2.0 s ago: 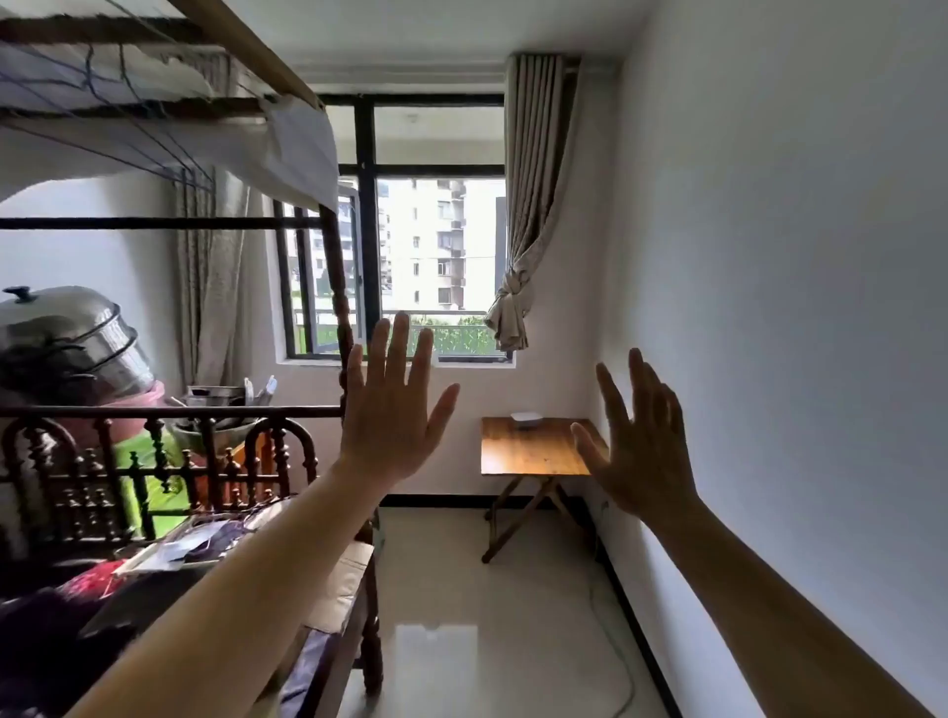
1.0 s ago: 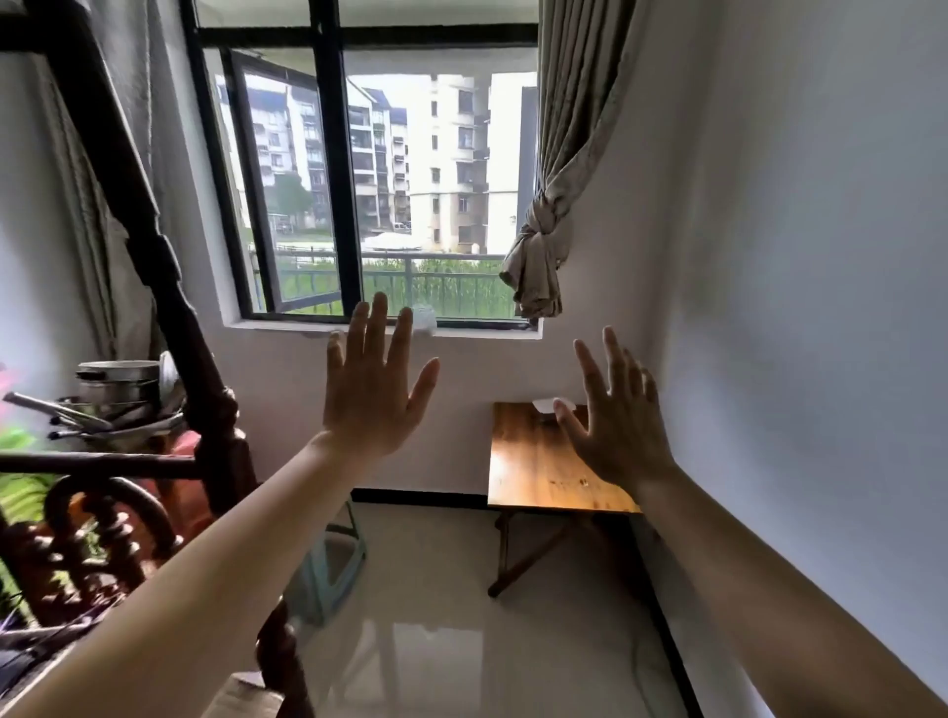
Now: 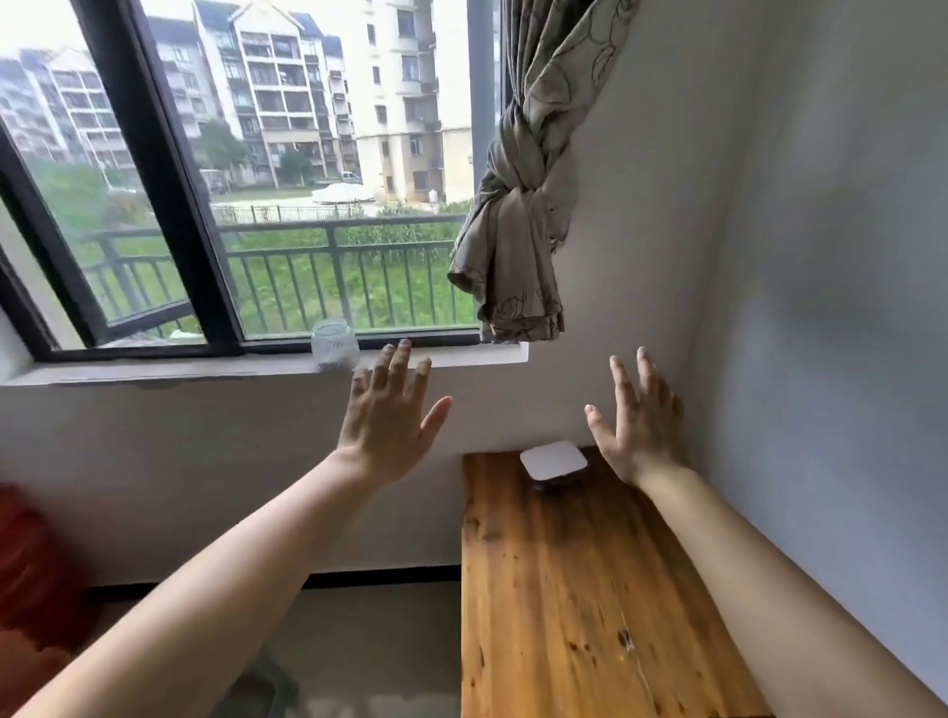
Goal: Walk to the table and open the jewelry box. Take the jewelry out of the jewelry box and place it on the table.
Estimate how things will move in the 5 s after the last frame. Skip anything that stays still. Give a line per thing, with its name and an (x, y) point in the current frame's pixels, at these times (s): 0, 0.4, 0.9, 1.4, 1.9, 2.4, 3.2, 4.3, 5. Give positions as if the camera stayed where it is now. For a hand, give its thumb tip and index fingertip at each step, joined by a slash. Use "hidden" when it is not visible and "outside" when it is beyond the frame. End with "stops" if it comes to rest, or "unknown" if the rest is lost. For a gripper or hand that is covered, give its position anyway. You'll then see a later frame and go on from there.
clear jewelry box with white lid: (554, 465) (554, 465) (554, 465) (554, 465) (552, 461) (582, 504) (571, 500) stops
left hand: (446, 400)/(422, 360) (502, 381)/(496, 358) (558, 405)/(561, 394) (551, 440)/(542, 426) (538, 465)/(520, 450) (566, 497)/(564, 479) (558, 462)/(557, 468) (544, 484)/(540, 484) (548, 502)/(559, 493)
right hand: (591, 411)/(615, 364) (589, 387)/(614, 355) (614, 429)/(644, 409) (592, 468)/(616, 460) (570, 469)/(593, 465) (600, 517)/(620, 526) (577, 524)/(605, 534) (567, 508)/(566, 500) (565, 509)/(566, 510)

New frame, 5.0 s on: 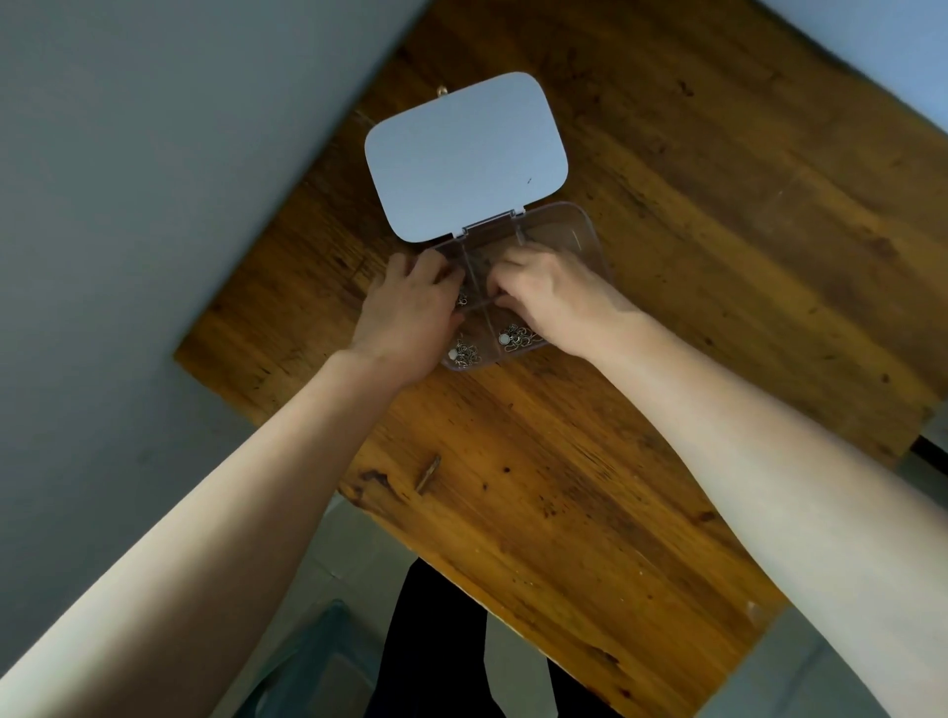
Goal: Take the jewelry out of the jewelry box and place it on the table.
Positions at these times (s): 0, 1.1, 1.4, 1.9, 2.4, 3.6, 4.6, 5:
thin silver necklace: (462, 299) (478, 294) (558, 387) (561, 521) (541, 484) stops
pale silver chain necklace: hidden (574, 273) (696, 318) (662, 490) stops
silver necklace with round pendant: (462, 354) (462, 354) (462, 354) (462, 354) (462, 354) (475, 362) (501, 373) (608, 444)
chunky silver necklace with round pendant: (517, 338) (517, 338) (517, 338) (517, 338) (517, 338) (530, 343) (637, 345) (675, 426)
left hand: (460, 310)/(456, 262) (453, 258)/(463, 261) (506, 275)/(541, 268) (547, 445)/(558, 449) (508, 409)/(492, 373) (475, 371)/(483, 362) (523, 380)/(524, 373) (622, 448)/(628, 443)
right hand: (504, 293)/(504, 290) (610, 228)/(618, 219) (777, 227)/(733, 234) (686, 441)/(681, 416) (657, 389)/(647, 358) (527, 367)/(524, 349) (632, 325)/(648, 317) (679, 421)/(680, 395)

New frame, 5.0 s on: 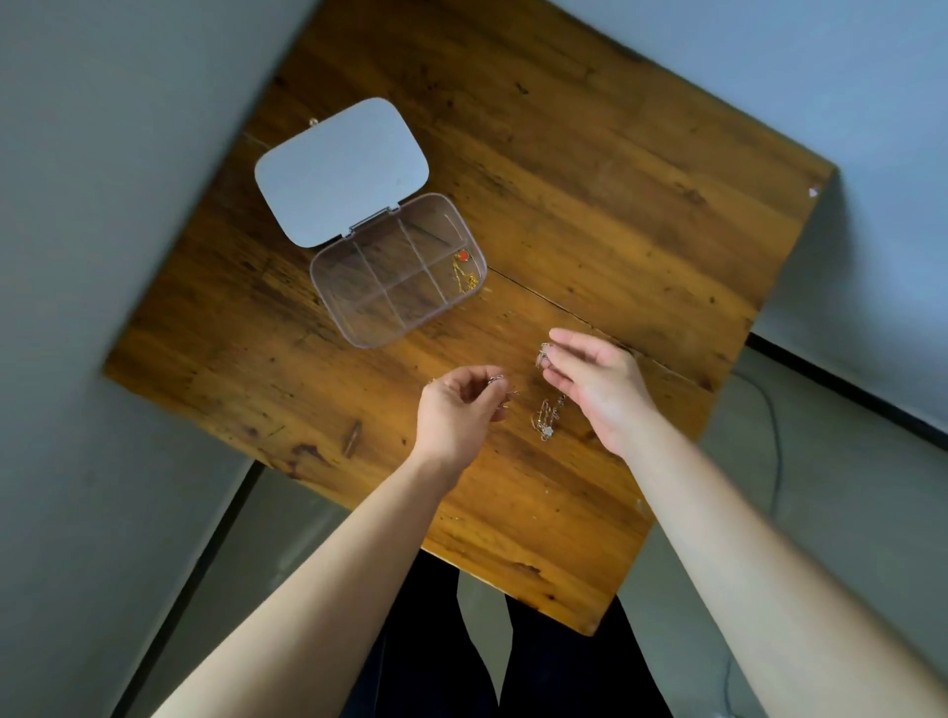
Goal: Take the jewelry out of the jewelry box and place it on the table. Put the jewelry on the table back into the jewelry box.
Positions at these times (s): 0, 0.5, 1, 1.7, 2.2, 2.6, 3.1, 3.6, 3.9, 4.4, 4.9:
pale silver chain necklace: (547, 419) (547, 419) (547, 419) (547, 419) (547, 419) (547, 419) (547, 419) (547, 419) (547, 419) (598, 435) hidden
silver necklace with round pendant: (493, 382) (508, 399) stops
chunky silver necklace with round pendant: (544, 358) (549, 370) (549, 370) (549, 370) (549, 370) (549, 370) (549, 370) (549, 370) (549, 370) (549, 370) (547, 382)
gold necklace with red pendant: (464, 271) (464, 271) (464, 271) (456, 296) (460, 298) (556, 225) (573, 280) stops
left hand: (502, 382)/(504, 376) (454, 367)/(453, 354) (404, 319)/(392, 283) (406, 318)/(392, 288) (407, 318)/(391, 289) (407, 318)/(391, 289) (407, 318)/(393, 289) (409, 321)/(392, 287) (452, 446)/(437, 395) (484, 444)/(473, 396) (494, 406)/(494, 397)
right hand: (547, 354)/(548, 334) (569, 339)/(557, 318) (477, 300)/(456, 258) (445, 304)/(447, 279) (450, 305)/(454, 294) (552, 229)/(552, 224) (565, 315)/(586, 275) (561, 353)/(568, 320) (543, 430)/(548, 397) (578, 432)/(594, 414) (544, 388)/(548, 369)

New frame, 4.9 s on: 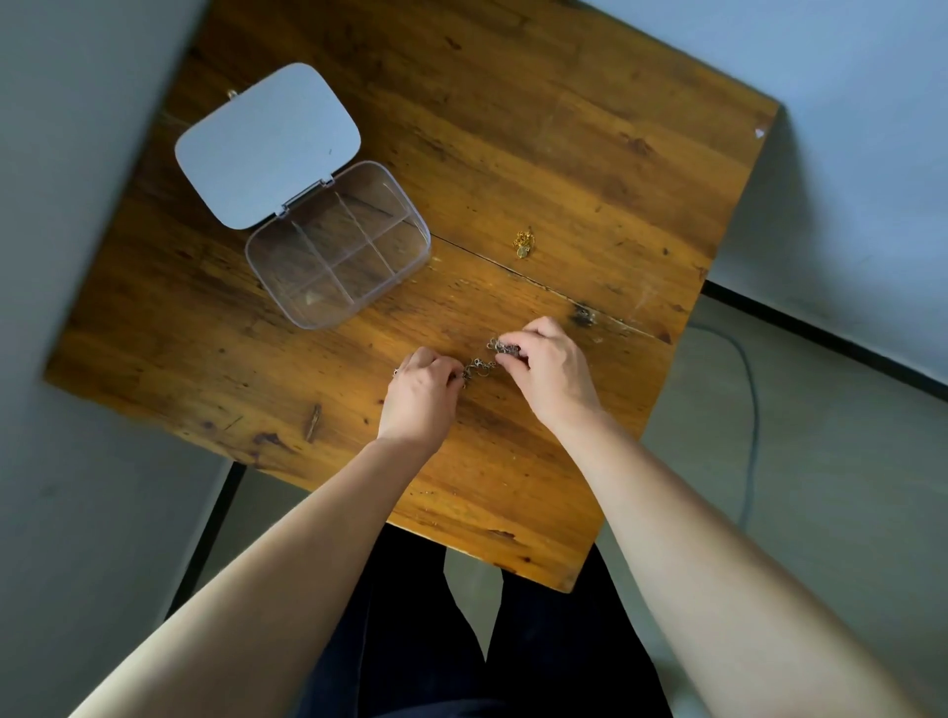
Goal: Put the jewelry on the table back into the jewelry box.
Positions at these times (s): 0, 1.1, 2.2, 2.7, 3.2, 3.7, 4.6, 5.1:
thin silver necklace: (397, 373) (397, 373) (397, 373) hidden hidden hidden hidden (326, 247)
pale silver chain necklace: hidden hidden hidden (541, 405) (525, 402) (497, 341) (365, 202) (378, 216)
silver necklace with round pendant: (472, 369) (254, 219) (288, 259) stops
chunky silver necklace with round pendant: (505, 348) (382, 244) (369, 281) stops
left hand: (453, 378)/(454, 369) (205, 203)/(210, 197) (397, 378)/(373, 339) (405, 442)/(421, 395) (405, 425)/(416, 411) (409, 374)/(411, 369) (311, 222)/(310, 211) (331, 235)/(328, 222)
right hand: (502, 354)/(506, 336) (386, 236)/(387, 228) (497, 347)/(494, 333) (529, 414)/(551, 377) (527, 416)/(531, 400) (493, 345)/(498, 341) (370, 197)/(369, 189) (424, 220)/(416, 205)

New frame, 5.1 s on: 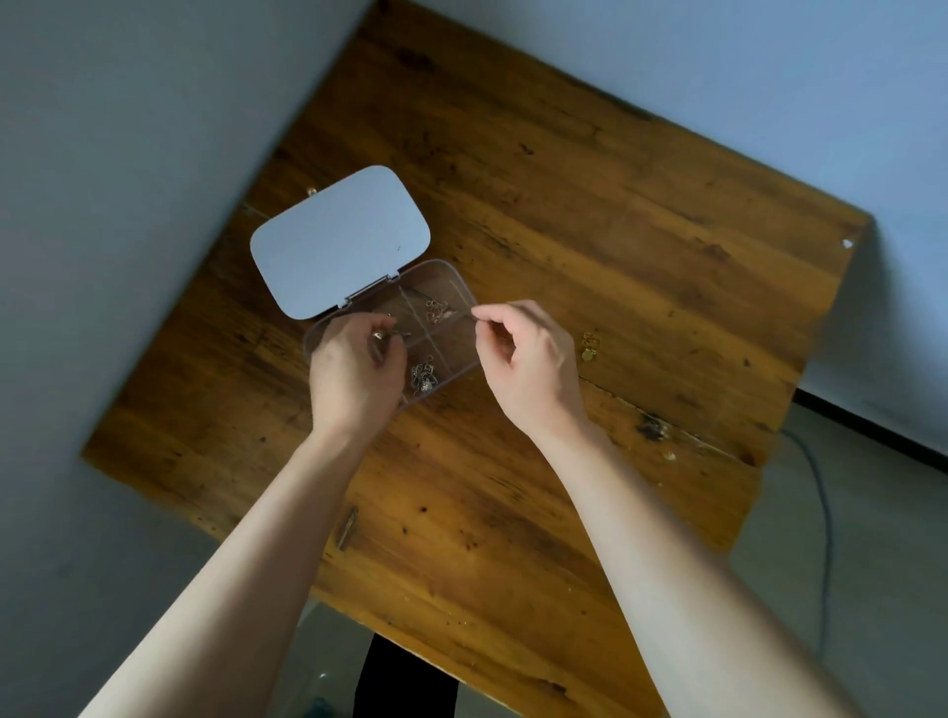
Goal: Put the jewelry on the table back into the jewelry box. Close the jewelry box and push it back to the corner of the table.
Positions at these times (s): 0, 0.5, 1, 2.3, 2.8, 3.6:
clear jewelry box with white lid: (379, 303) (379, 303) (379, 303) (379, 303) (368, 306) (391, 344)
gold necklace with red pendant: (590, 346) (588, 348) (649, 300) (686, 244) stops
left hand: (391, 332)/(389, 317) (524, 417)/(528, 391) (526, 408)/(526, 384) (264, 284)/(257, 282) (160, 208)/(244, 211) (341, 382)/(324, 347)
right hand: (490, 323)/(482, 307) (586, 361)/(598, 337) (699, 242)/(702, 230) (472, 249)/(468, 236) (420, 151)/(415, 169) (467, 345)/(478, 296)

